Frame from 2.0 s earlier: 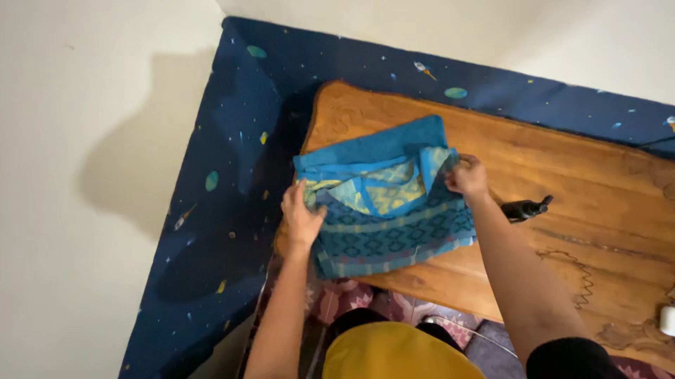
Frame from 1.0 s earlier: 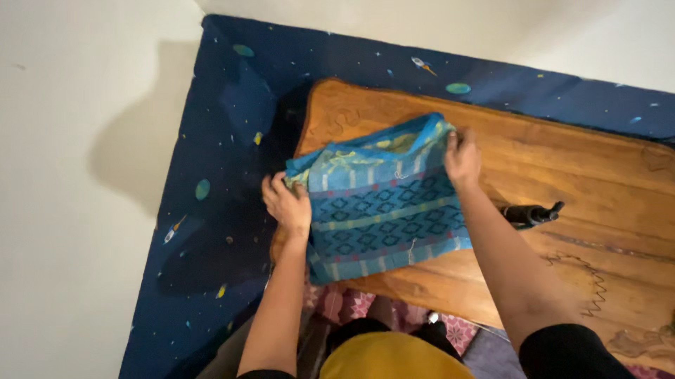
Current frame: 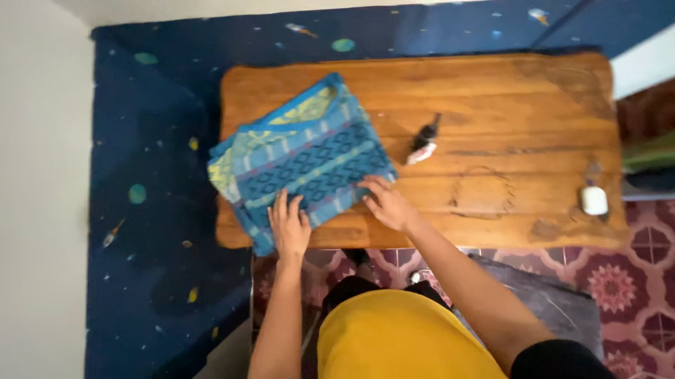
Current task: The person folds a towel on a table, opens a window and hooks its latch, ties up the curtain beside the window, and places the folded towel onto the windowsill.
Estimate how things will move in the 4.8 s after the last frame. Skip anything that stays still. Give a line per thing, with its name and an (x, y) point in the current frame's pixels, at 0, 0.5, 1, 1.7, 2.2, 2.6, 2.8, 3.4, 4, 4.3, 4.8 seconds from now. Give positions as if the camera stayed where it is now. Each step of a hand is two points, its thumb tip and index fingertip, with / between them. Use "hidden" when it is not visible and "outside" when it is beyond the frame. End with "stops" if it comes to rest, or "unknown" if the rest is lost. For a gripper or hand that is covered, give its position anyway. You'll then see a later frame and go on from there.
left hand: (302, 210)/(299, 194) (431, 230)/(438, 221) (629, 248)/(641, 243) outside outside outside outside outside outside outside outside
right hand: (366, 199)/(360, 186) (489, 233)/(484, 223) outside outside outside outside outside outside outside outside outside

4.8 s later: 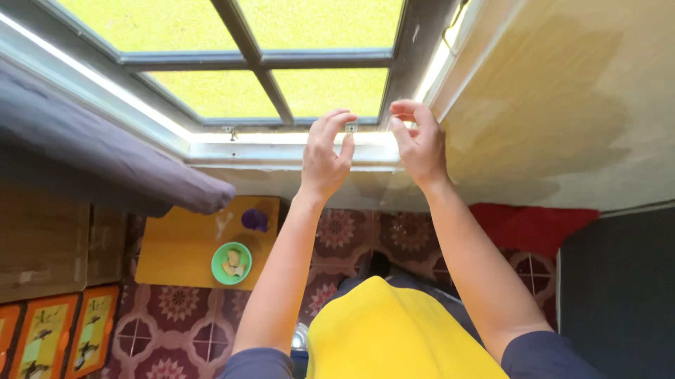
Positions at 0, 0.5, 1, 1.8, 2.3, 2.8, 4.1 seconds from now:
dark-framed glass window sash: (253, 58) (241, 47) (242, 5) outside outside outside outside
metal hook latch: (454, 23) (454, 23) (454, 23) outside outside outside outside
left hand: (349, 133)/(353, 115) (364, 90)/(369, 64) (355, 58)/(365, 33) (354, 35)/(365, 6) (363, 26)/outside (358, 22)/outside outside
right hand: (395, 118)/(396, 105) (380, 89)/(390, 65) (373, 63)/(387, 38) (436, 36)/(454, 24) outside outside outside

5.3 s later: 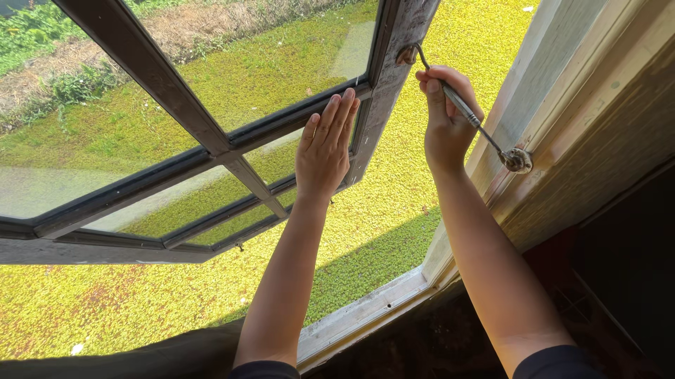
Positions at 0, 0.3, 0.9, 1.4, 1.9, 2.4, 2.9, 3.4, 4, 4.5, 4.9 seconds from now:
dark-framed glass window sash: (206, 132) (207, 128) (207, 128) (268, 188) stops
dark gray curtain: (163, 358) (163, 358) (163, 358) (163, 358) (163, 358) (159, 378) (153, 367) outside outside outside outside
left hand: (338, 130)/(355, 99) (339, 130)/(355, 98) (336, 131)/(353, 97) (343, 177)/(341, 150) (304, 311)/(300, 299) outside outside outside outside outside outside
right hand: (432, 82)/(430, 73) (431, 85)/(430, 78) (428, 87)/(425, 78) (380, 160)/(382, 146) (332, 268)/(324, 263) outside/(217, 330) outside outside outside outside outside

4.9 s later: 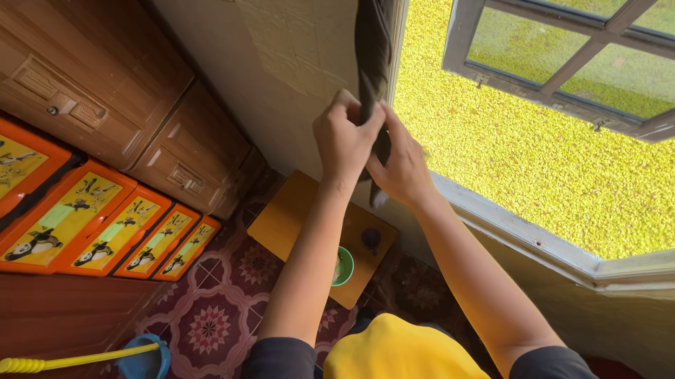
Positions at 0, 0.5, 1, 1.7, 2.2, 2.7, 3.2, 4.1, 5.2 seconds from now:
dark gray curtain: (373, 100) (408, 135) (411, 115) (405, 148) (396, 106) (429, 137) (416, 118) (422, 159) (414, 149)
left hand: (379, 104)/(360, 116) (410, 138)/(401, 115) (411, 123)/(393, 125) (405, 158)/(401, 148) (405, 135)/(385, 146) (419, 177)/(421, 153) (411, 143)/(393, 154) (409, 185)/(415, 175) (400, 180)/(402, 155)
right hand: (370, 151)/(384, 108) (401, 148)/(393, 147) (397, 162)/(404, 138) (406, 146)/(395, 161) (394, 178)/(393, 155) (412, 168)/(406, 178) (402, 186)/(410, 154) (410, 184)/(411, 193) (399, 187)/(389, 179)

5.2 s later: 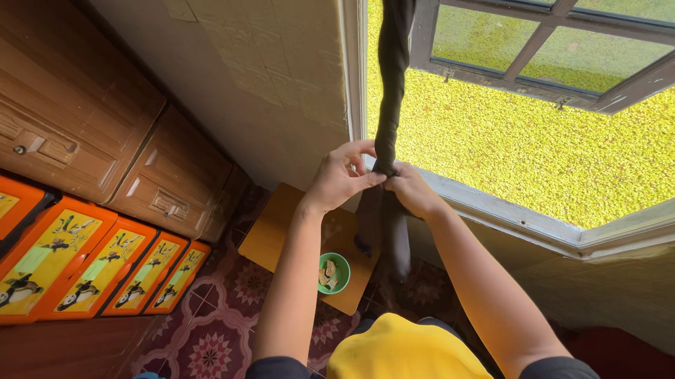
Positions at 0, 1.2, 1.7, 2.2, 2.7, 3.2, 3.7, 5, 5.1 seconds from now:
dark gray curtain: (387, 137) (389, 133) (379, 118) (397, 137) (375, 119) (396, 142) (374, 131) (399, 127) (399, 130)
left hand: (382, 175)/(380, 151) (394, 173)/(389, 164) (388, 153)/(370, 154) (396, 186)/(400, 171) (382, 150)/(367, 154) (389, 178)/(385, 159) (379, 152)/(365, 155) (389, 163)/(389, 154) (388, 166)/(388, 155)
right hand: (382, 183)/(371, 177) (381, 172)/(373, 171) (379, 177)/(382, 155) (390, 190)/(379, 182) (375, 188)/(381, 156) (388, 180)/(383, 184) (383, 188)/(381, 157) (395, 174)/(388, 168) (392, 170)/(380, 164)

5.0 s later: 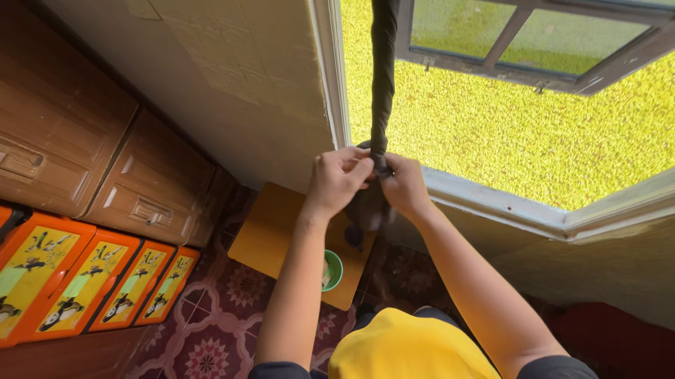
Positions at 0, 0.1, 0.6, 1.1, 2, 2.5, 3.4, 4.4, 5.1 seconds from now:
dark gray curtain: (380, 121) (380, 124) (348, 114) (381, 113) (369, 108) (382, 110) (387, 111) (398, 126) (361, 110)
left hand: (371, 159)/(371, 150) (370, 162)/(370, 151) (366, 147)/(355, 149) (370, 158)/(371, 144) (377, 152)/(364, 152) (385, 168)/(380, 148) (383, 159)/(377, 157) (404, 182)/(395, 165) (382, 144)/(361, 148)
right hand: (378, 169)/(371, 163) (376, 165)/(363, 159) (372, 168)/(370, 154) (379, 161)/(373, 166) (375, 171)/(378, 138) (373, 174)/(367, 172) (384, 171)/(377, 152) (388, 188)/(376, 183) (370, 176)/(374, 153)

